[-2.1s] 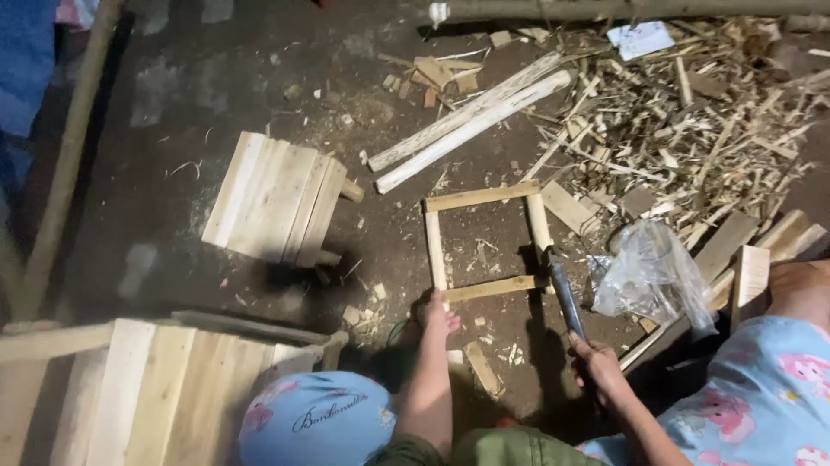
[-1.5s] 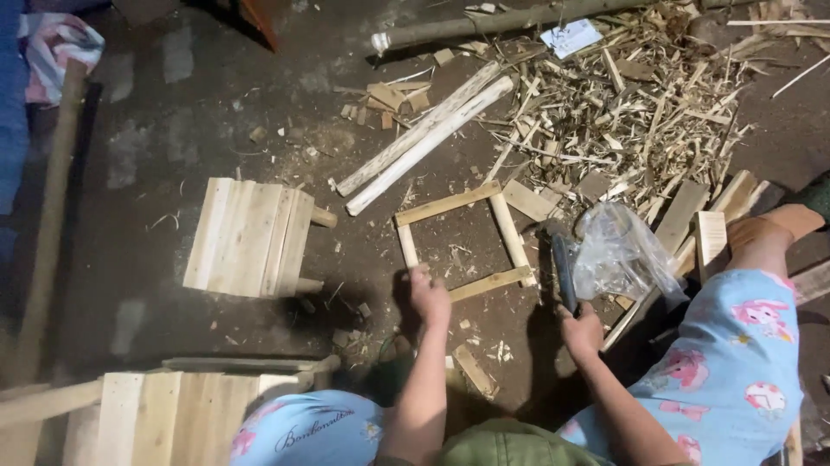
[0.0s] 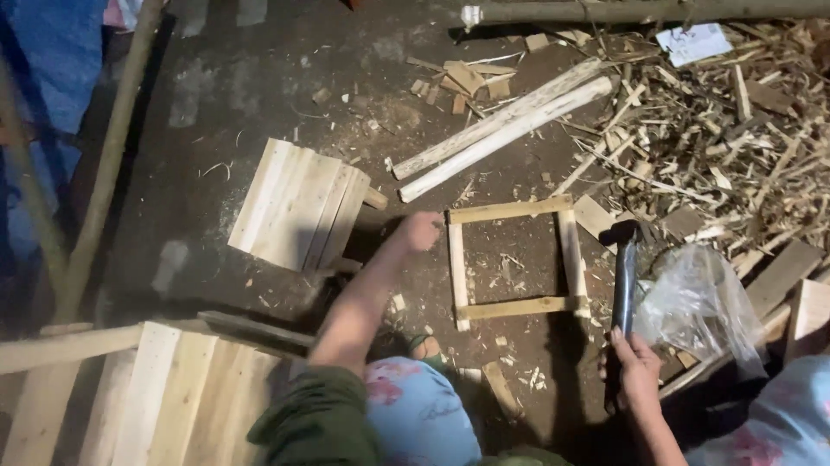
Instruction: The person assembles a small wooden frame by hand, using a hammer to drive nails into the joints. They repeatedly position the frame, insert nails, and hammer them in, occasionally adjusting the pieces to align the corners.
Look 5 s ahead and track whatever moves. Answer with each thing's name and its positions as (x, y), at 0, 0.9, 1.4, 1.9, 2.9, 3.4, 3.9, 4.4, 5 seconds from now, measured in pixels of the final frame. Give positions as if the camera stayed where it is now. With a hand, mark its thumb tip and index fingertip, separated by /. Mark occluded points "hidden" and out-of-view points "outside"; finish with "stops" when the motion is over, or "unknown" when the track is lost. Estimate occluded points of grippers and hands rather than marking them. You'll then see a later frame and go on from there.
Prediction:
small square wooden frame: (515, 260) (506, 268) (514, 276) (506, 280) (526, 243) (527, 256) stops
claw hammer: (622, 295) (504, 254) (521, 279) (603, 326) (566, 305) (515, 337) (519, 337) (516, 343) (524, 334)
left hand: (436, 233)/(445, 225) (445, 228)/(445, 224) (452, 232)/(457, 232) (450, 246)/(454, 242) (459, 291)/(461, 283) (469, 288)/(470, 286) (462, 291)/(469, 289) stops
right hand: (617, 334)/(611, 340) (513, 284)/(510, 295) (528, 311)/(523, 322) (582, 357)/(581, 334) (567, 339)/(570, 346) (529, 366)/(531, 359) (533, 368)/(536, 356) (531, 367)/(545, 351) (538, 362)/(548, 347)

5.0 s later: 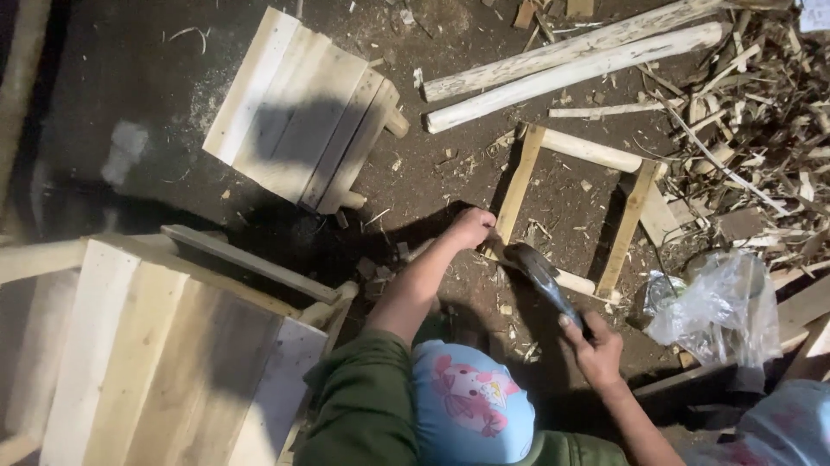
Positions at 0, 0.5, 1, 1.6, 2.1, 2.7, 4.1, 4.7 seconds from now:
small square wooden frame: (576, 211) (575, 215) (578, 211) (579, 214) (576, 218) (570, 202) (708, 199) (599, 195)
claw hammer: (554, 293) (542, 297) (548, 298) (538, 297) (543, 294) (643, 335) (640, 347) (631, 340)
left hand: (494, 234)/(495, 236) (496, 235)/(498, 232) (494, 234)/(497, 227) (486, 222)/(491, 231) (488, 230)/(493, 230) (487, 248)/(487, 225) (649, 289)/(658, 283) (511, 239)/(515, 215)
right hand: (565, 324)/(576, 310) (556, 327)/(562, 307) (560, 331)/(565, 329) (550, 322)/(563, 308) (557, 329)/(566, 316) (638, 330)/(631, 328) (642, 326)/(622, 335) (625, 329)/(612, 329)

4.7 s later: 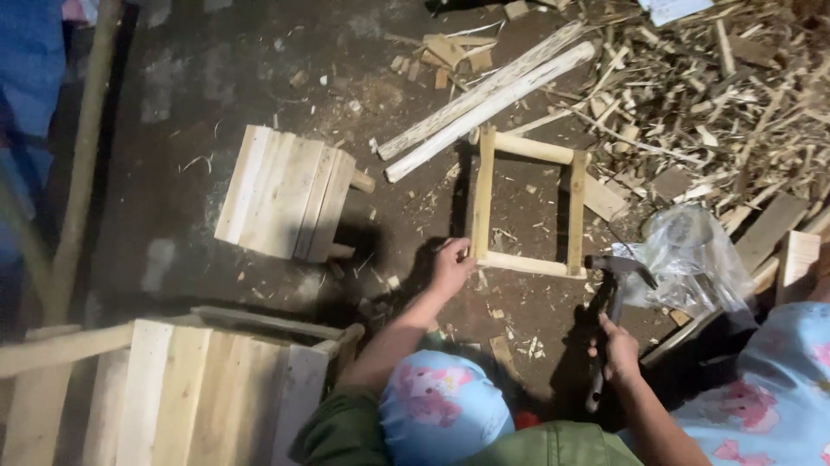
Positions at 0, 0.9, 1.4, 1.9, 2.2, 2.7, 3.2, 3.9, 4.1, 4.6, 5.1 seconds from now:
small square wooden frame: (529, 206) (514, 218) (511, 226) (512, 227) (511, 226) (506, 217) (509, 223) (518, 226) stops
claw hammer: (608, 324) (593, 314) stops
left hand: (472, 262)/(470, 241) (454, 271)/(452, 264) (458, 281)/(454, 273) (458, 275)/(456, 273) (459, 272)/(457, 270) (454, 259)/(457, 255) (459, 265)/(459, 262) (466, 277)/(465, 271) (465, 276)/(463, 270) (462, 272)/(461, 281) (465, 276)/(462, 275)
right hand: (605, 317)/(597, 321) (498, 295)/(501, 287) (453, 282)/(459, 271) (458, 290)/(460, 278) (461, 284)/(461, 279) (474, 275)/(472, 273) (465, 275)/(464, 283) (472, 281)/(475, 281) (473, 283)/(477, 281) (466, 287)/(470, 285) (463, 285)/(468, 284)

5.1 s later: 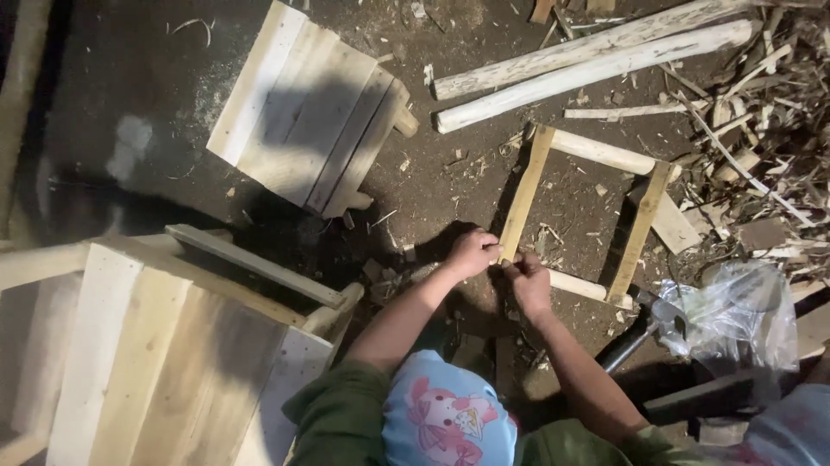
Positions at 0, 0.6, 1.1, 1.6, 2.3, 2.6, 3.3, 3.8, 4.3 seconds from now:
claw hammer: (629, 337) (629, 337) (642, 329) (679, 340) (548, 296) (550, 297) (546, 293) (537, 294) (538, 295)
right hand: (500, 264)/(505, 264) (538, 273)/(546, 264) (607, 341)/(630, 342) (652, 353)/(662, 341) (543, 318)/(558, 294) (544, 317)/(559, 292) (540, 313)/(548, 294) (531, 314)/(540, 294) (534, 315)/(539, 295)

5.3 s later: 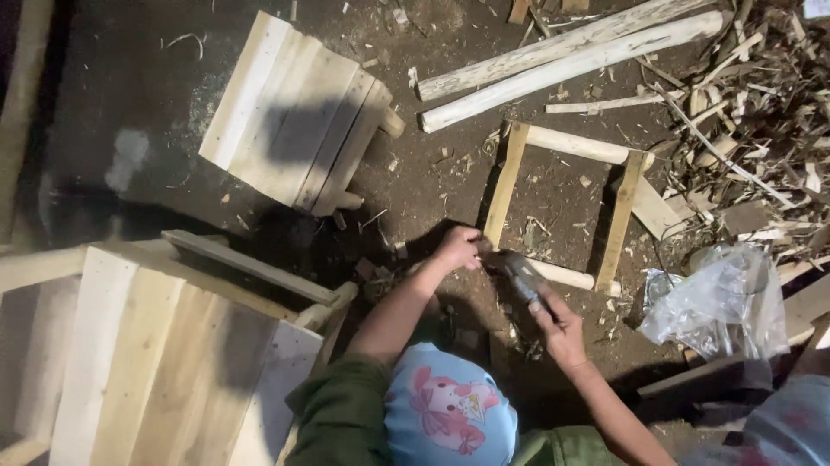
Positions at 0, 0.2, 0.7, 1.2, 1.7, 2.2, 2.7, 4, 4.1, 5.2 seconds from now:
small square wooden frame: (563, 207) (561, 214) (563, 211) (561, 210) (566, 208) (593, 223) (570, 319) (591, 445) (593, 446) (597, 441)
claw hammer: (529, 289) (535, 284) (529, 282) (528, 283) (553, 353) (541, 358) (541, 358) hidden hidden hidden
left hand: (487, 244)/(482, 234) (482, 247)/(480, 239) (477, 266)/(479, 257) (477, 262)/(478, 254) (487, 251)/(486, 242) (544, 248)/(538, 253) (580, 304)/(580, 315) (574, 350)/(575, 334) (580, 355)/(578, 338) (614, 379)/(603, 354)
right hand: (534, 307)/(537, 290) (540, 304)/(542, 285) (534, 305)/(536, 288) (537, 305)/(536, 295) (546, 357)/(550, 334) (570, 324)/(594, 298) (570, 380)/(591, 335) (611, 414)/(617, 393) (599, 405)/(614, 380) (624, 393)/(624, 377)

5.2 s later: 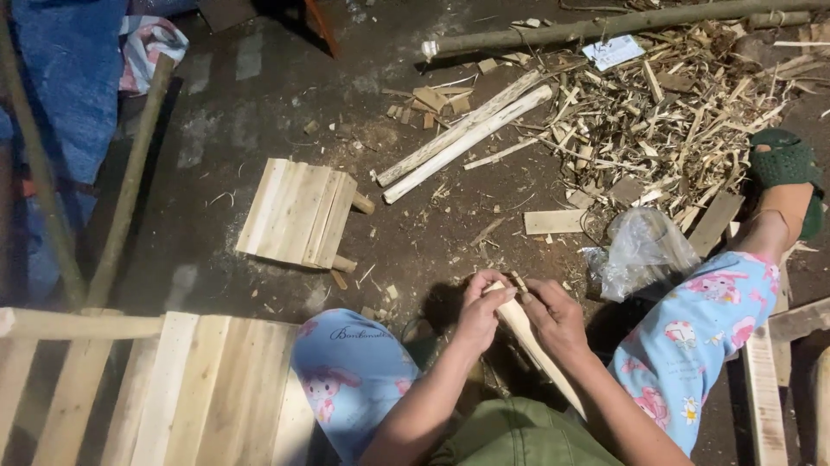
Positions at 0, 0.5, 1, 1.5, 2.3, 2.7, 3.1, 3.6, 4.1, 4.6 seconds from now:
left hand: (516, 289)/(505, 278) (517, 290)/(507, 285) (515, 285)/(513, 285) (518, 290)/(518, 286) (514, 291)/(510, 278) (515, 292)/(509, 283) (508, 290)/(509, 289) (494, 285)/(501, 279) (505, 293)/(506, 290) (509, 298)/(511, 293)

